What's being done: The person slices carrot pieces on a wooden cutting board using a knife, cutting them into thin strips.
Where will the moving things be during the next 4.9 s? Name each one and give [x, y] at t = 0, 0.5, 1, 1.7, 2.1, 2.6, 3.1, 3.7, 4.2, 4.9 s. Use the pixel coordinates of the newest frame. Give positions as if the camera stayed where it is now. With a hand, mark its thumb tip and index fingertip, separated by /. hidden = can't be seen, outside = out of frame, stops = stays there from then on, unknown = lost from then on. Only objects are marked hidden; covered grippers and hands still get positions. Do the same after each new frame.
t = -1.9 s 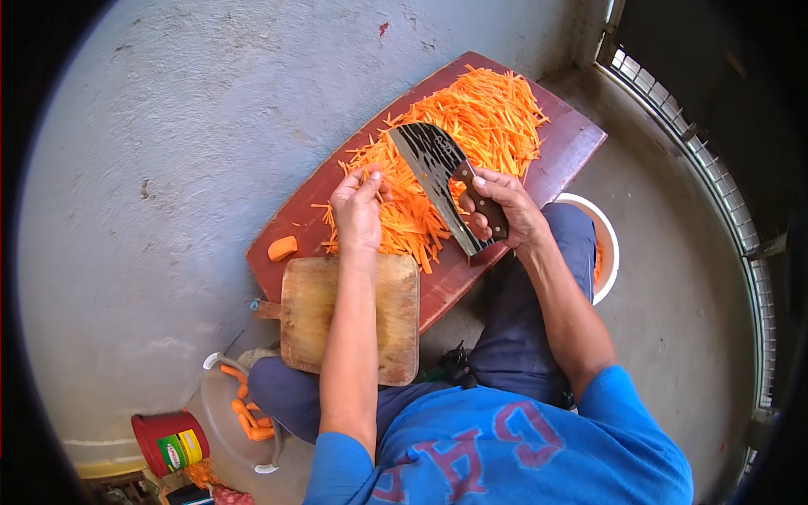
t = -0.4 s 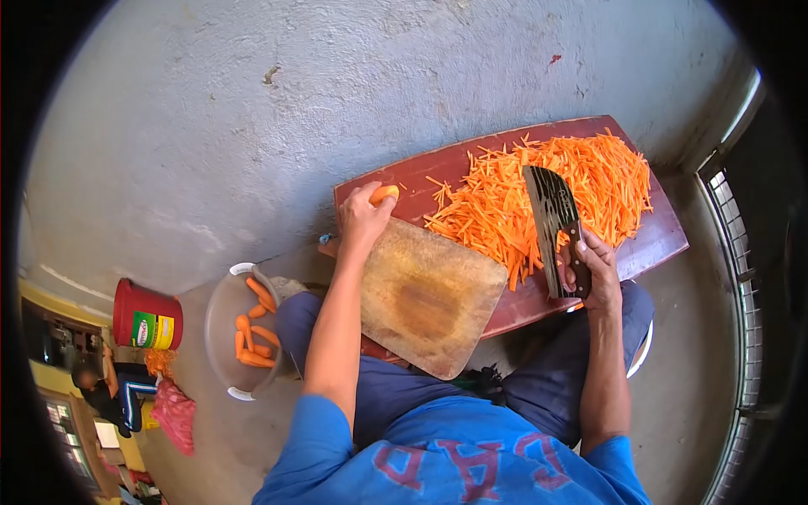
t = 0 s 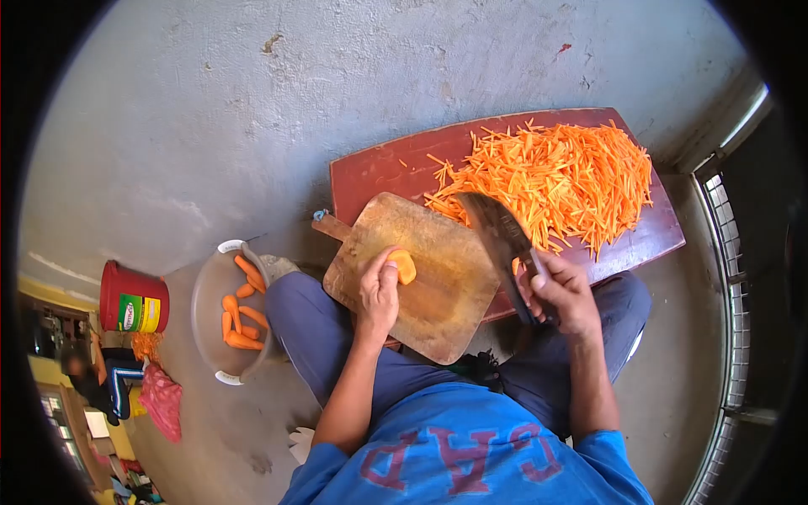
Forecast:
cleaver knife with wooden handle: [508, 252] [441, 288] [443, 286] [439, 280] [435, 275] [437, 280] [431, 273] [434, 267] [429, 274] [429, 275]
left hand: [389, 263]/[392, 247] [421, 280]/[404, 256] [415, 278]/[412, 262] [416, 279]/[412, 261] [418, 279]/[413, 263] [416, 280]/[411, 263] stops
right hand: [532, 279]/[518, 257] [455, 321]/[453, 290] [466, 334]/[466, 289] [465, 324]/[457, 289] [454, 311]/[447, 278] [469, 327]/[462, 289] [452, 314]/[445, 280] [464, 312]/[456, 275] [455, 316]/[447, 282] [461, 317]/[449, 281]

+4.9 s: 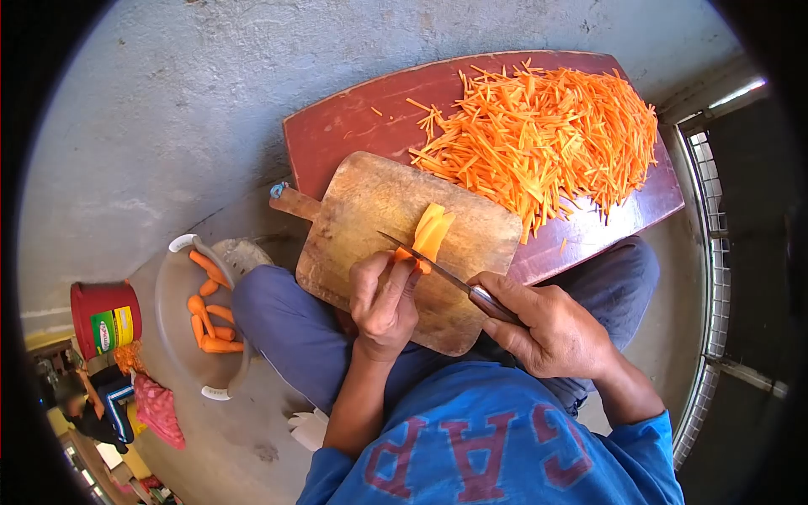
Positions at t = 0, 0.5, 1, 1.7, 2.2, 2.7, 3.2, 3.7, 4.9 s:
cleaver knife with wooden handle: [444, 274] [430, 259] [435, 269] [430, 269] [439, 261] [432, 278] [432, 274] [436, 282] [437, 275]
right hand: [492, 327]/[472, 280] [464, 303]/[451, 263] [481, 323]/[464, 274] [472, 322]/[454, 276] [477, 308]/[465, 266] [481, 334]/[464, 285] [463, 313]/[449, 274] [479, 333]/[464, 283] [486, 327]/[468, 281]

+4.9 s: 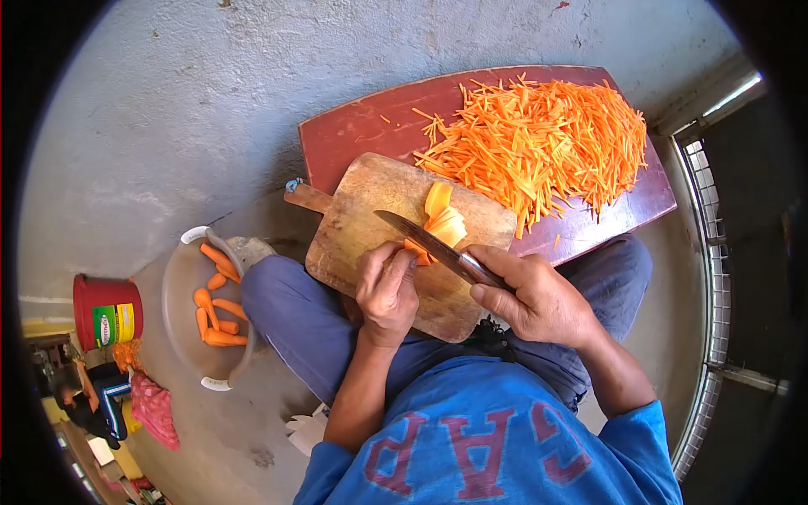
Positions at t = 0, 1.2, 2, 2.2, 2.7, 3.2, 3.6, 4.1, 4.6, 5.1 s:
cleaver knife with wooden handle: [437, 249] [434, 253] [423, 251] [425, 249] [428, 252] [419, 259] [429, 255] [472, 233] [475, 239] [508, 234]
peeled carrot chunk: [418, 251] [417, 254] [414, 251] [415, 254] [416, 256] [413, 255] [422, 246] [427, 245] [430, 240] [443, 232]
left hand: [411, 259]/[413, 248] [410, 258]/[410, 247] [411, 260]/[414, 250] [410, 257]/[409, 249] [407, 260]/[408, 247] [403, 259]/[403, 254] [411, 259]/[411, 250] [410, 256]/[408, 243] [427, 258]/[417, 226] [448, 255]/[436, 209]
right hand: [482, 297]/[464, 255] [476, 298]/[462, 258] [445, 286]/[439, 257] [452, 284]/[444, 253] [468, 298]/[456, 260] [447, 297]/[439, 266] [444, 273]/[435, 249] [495, 266]/[484, 242] [500, 277]/[488, 252] [533, 242]/[514, 241]

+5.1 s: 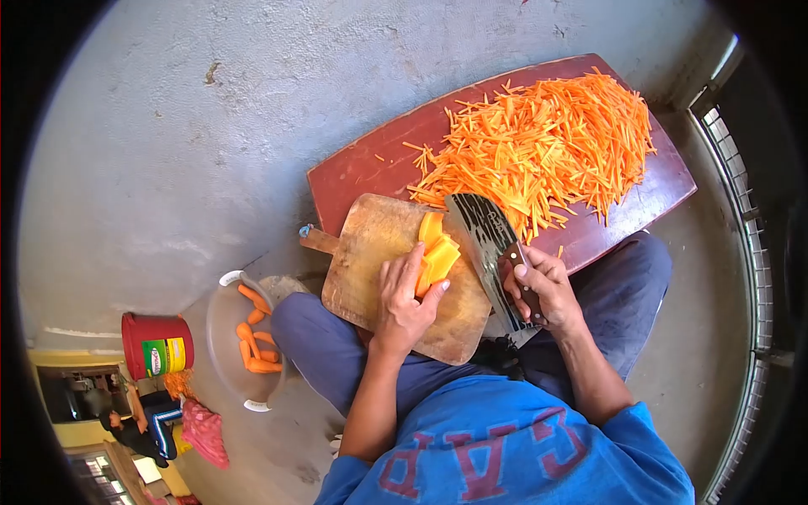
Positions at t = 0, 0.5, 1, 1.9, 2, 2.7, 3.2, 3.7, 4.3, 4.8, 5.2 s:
cleaver knife with wooden handle: [492, 258] [494, 260] [510, 252] [494, 251] [494, 254] [469, 288] [476, 306] [470, 320] [475, 338] [472, 303] [456, 312]
peeled carrot chunk: [434, 261] [408, 281] [408, 289] [406, 303] [406, 304] [417, 287] [423, 292] [428, 299] [423, 304] [430, 298] [432, 296]
left hand: [441, 283]/[421, 242] [418, 283]/[400, 255] [441, 276]/[425, 239] [436, 263]/[435, 246] [416, 246]/[417, 232] [422, 297]/[402, 268] [424, 317]/[395, 281] [436, 325]/[405, 283] [432, 330]/[400, 287] [436, 323]/[421, 288] [441, 318]/[422, 282]
right hand: [516, 263]/[501, 262] [511, 282]/[499, 271] [526, 284]/[520, 263] [512, 293]/[508, 266] [512, 294]/[506, 267] [501, 332]/[487, 300] [502, 340]/[491, 313] [494, 356]/[482, 329] [499, 378]/[490, 349] [495, 340]/[487, 310] [479, 353]/[477, 322]

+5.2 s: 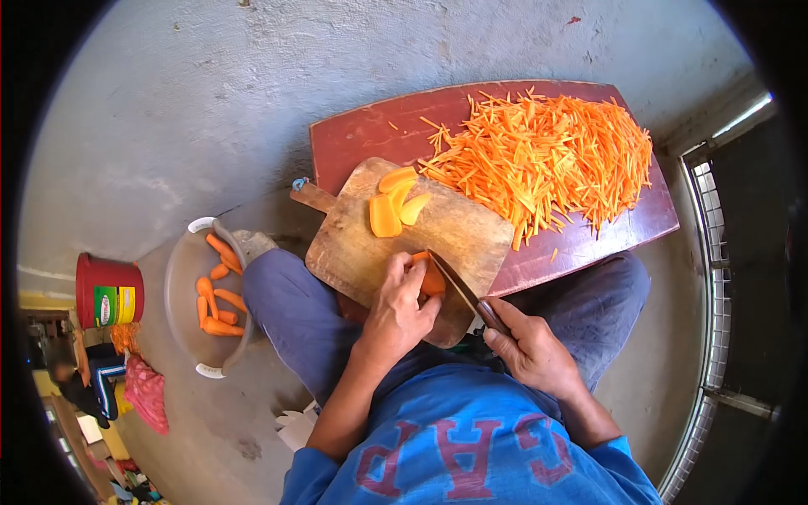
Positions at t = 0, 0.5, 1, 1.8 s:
cleaver knife with wooden handle: [465, 292] [476, 305] [493, 316] [468, 301]
left hand: [437, 297]/[424, 258] [416, 310]/[402, 257] [439, 319]/[415, 271] [432, 296]/[432, 270]
right hand: [484, 335]/[482, 304] [500, 349]/[498, 315] [515, 359]/[511, 330] [486, 341]/[485, 300]

